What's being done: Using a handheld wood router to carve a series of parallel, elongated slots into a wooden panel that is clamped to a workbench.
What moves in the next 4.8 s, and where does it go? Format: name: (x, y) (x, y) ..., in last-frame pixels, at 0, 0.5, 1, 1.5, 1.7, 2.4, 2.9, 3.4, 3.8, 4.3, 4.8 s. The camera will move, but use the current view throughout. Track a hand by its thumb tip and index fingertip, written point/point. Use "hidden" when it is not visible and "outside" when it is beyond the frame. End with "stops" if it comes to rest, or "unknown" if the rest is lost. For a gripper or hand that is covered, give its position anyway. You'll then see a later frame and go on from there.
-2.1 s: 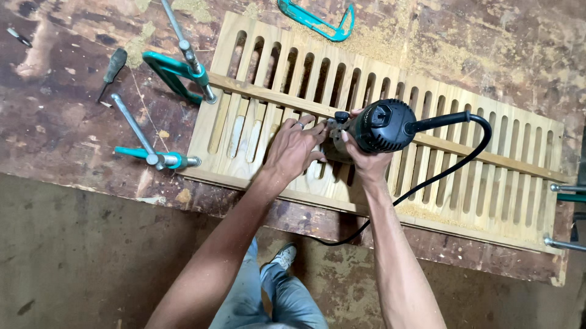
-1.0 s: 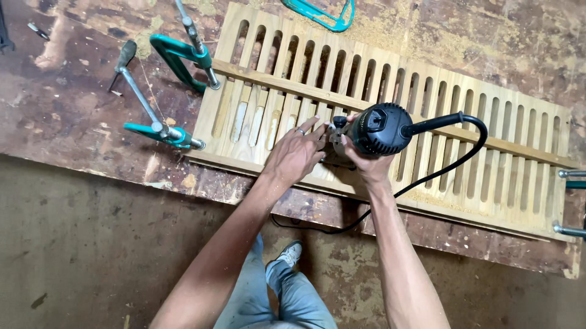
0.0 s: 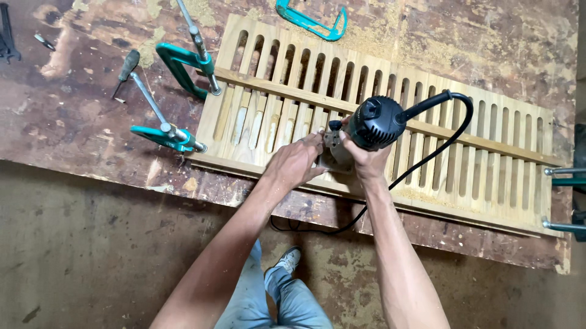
black and teal corded trim router: (363, 133) (362, 108) (368, 97) (378, 105) (383, 112) (379, 145) (381, 143) (381, 135) (383, 125) stops
left hand: (322, 175)/(321, 157) (327, 159)/(323, 144) (332, 144)/(330, 134) (345, 155)/(340, 140) (347, 163)/(342, 143) (339, 178)/(339, 152) (340, 174)/(341, 148) (339, 163)/(341, 139) (342, 153)/(343, 130) (345, 153)/(346, 131) (360, 190)/(345, 132)
right hand: (336, 133)/(347, 124) (345, 101)/(346, 97) (351, 86)/(364, 80) (364, 90)/(372, 89) (364, 100)/(378, 98) (354, 144)/(368, 133) (355, 142)/(370, 130) (355, 133)/(369, 122) (357, 122)/(369, 112) (361, 121)/(375, 109) (354, 130)/(377, 109)

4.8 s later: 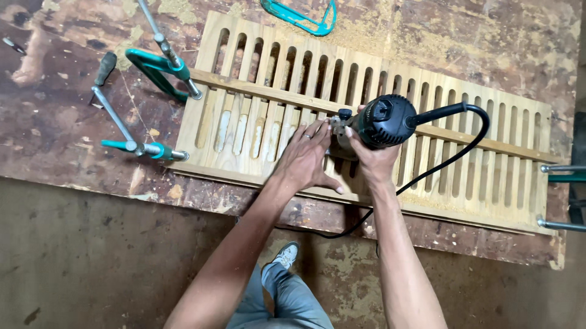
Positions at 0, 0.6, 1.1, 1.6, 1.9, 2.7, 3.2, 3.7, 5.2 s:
black and teal corded trim router: (372, 127) (369, 154) (370, 153) (369, 160) (369, 162) (366, 154) (370, 129) (372, 118) (373, 139)
left hand: (348, 194)/(333, 134) (336, 201)/(327, 153) (338, 200)/(330, 154) (336, 202)/(329, 161) (334, 199)/(327, 165) (331, 203)/(322, 144) (329, 201)/(323, 140) (331, 201)/(325, 141) (337, 198)/(325, 138)
right hand: (340, 133)/(364, 111) (335, 162)/(361, 139) (338, 162)/(364, 138) (336, 167)/(358, 146) (337, 168)/(360, 148) (330, 157)/(366, 131) (337, 135)/(372, 112) (342, 120)/(376, 98) (340, 145)/(373, 121)

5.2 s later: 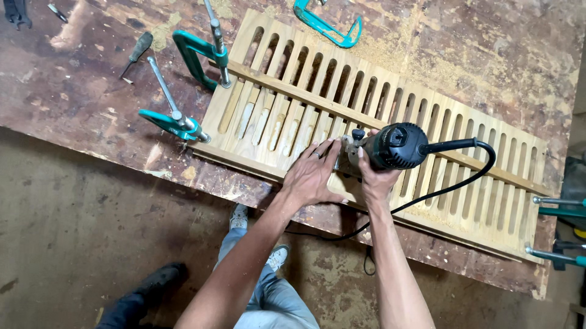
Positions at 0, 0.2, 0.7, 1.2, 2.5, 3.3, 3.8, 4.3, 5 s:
black and teal corded trim router: (385, 151) (383, 156) (381, 170) (379, 172) (383, 130) (380, 144) (377, 164) (373, 168) (386, 125)
left hand: (343, 202)/(339, 144) (344, 202)/(339, 145) (342, 202)/(340, 142) (339, 203)/(340, 143) (338, 203)/(335, 145) (342, 206)/(336, 149) (350, 206)/(343, 145) (345, 205)/(342, 142) (346, 147)/(349, 129)
right hand: (353, 151)/(387, 133) (353, 156)/(384, 140) (350, 167)/(379, 152) (346, 170)/(373, 155) (353, 131)/(377, 114) (352, 145)/(376, 130) (345, 171)/(374, 156) (344, 168)/(364, 154) (361, 123)/(379, 111)

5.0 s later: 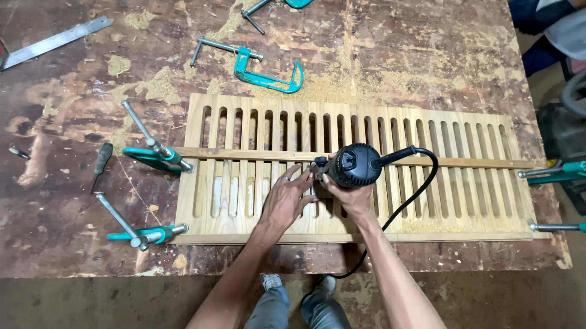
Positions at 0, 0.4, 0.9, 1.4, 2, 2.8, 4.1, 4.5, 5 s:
black and teal corded trim router: (346, 170) (350, 172) (352, 189) (356, 198) (350, 164) (364, 156) (372, 189) (370, 182) (368, 168)
left hand: (317, 200)/(315, 180) (322, 201)/(319, 182) (322, 213)/(320, 196) (326, 227)/(321, 206) (329, 223)/(321, 209) (346, 210)/(338, 195) (341, 220)/(335, 198) (339, 211)/(333, 194) (336, 198)/(330, 183)
right hand: (322, 177)/(333, 162) (323, 188)/(338, 160) (328, 194)/(336, 182) (332, 200)/(340, 188) (332, 161)/(336, 156) (346, 153)/(355, 147) (347, 194)/(355, 182) (345, 185)/(353, 173) (342, 174)/(350, 161)

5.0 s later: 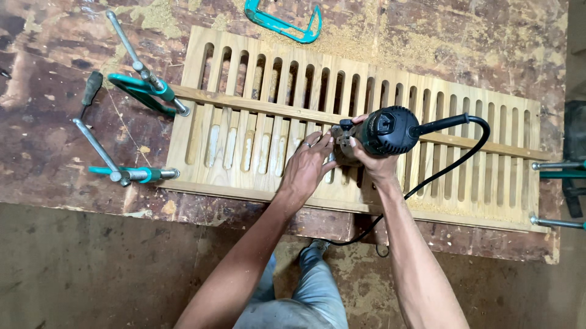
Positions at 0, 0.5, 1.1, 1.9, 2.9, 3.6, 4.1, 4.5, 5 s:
black and teal corded trim router: (376, 136) (380, 138) (379, 158) (379, 154) (378, 174) (375, 184) (374, 180) (376, 153) (377, 136)
left hand: (336, 164)/(333, 148) (340, 165)/(336, 148) (342, 214)/(335, 163) (354, 226)/(356, 202) (344, 219)/(339, 161) (344, 218)/(336, 165) (348, 221)/(333, 160) (342, 217)/(332, 154) (346, 213)/(333, 150)
right hand: (347, 139)/(358, 126) (351, 144)/(368, 125) (352, 164)/(377, 141) (349, 159)/(372, 139) (346, 179)/(367, 158) (344, 187)/(364, 168) (342, 179)/(363, 163) (346, 153)/(377, 134) (345, 140)/(378, 117)

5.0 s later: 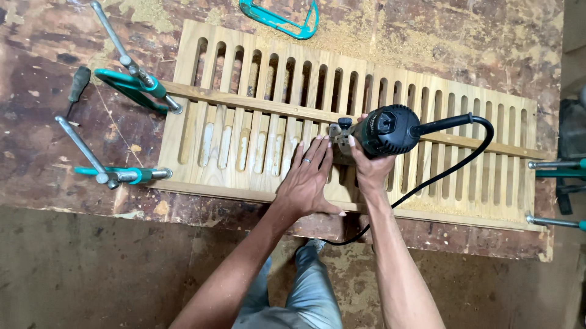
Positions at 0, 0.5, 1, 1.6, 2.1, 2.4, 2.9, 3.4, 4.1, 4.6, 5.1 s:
black and teal corded trim router: (376, 135) (380, 138) (380, 151) (378, 175) (376, 184) (373, 184) (374, 168) (375, 147) (378, 135) (382, 136) (381, 157)
left hand: (344, 214)/(331, 150) (342, 217)/(334, 151) (344, 215)/(332, 162) (340, 215)/(331, 180) (338, 217)/(332, 187) (340, 216)/(327, 175) (341, 213)/(327, 172) (334, 182)/(331, 160) (326, 171)/(331, 151) (320, 173)/(336, 155) (317, 188)/(333, 171)
right hand: (344, 139)/(378, 116) (345, 143)/(371, 118) (345, 152)/(374, 132) (346, 176)/(368, 158) (345, 184)/(364, 170) (339, 183)/(362, 170) (341, 169)/(375, 149) (342, 148)/(375, 127) (343, 135)/(373, 114) (350, 137)/(368, 120) (347, 157)/(366, 140)

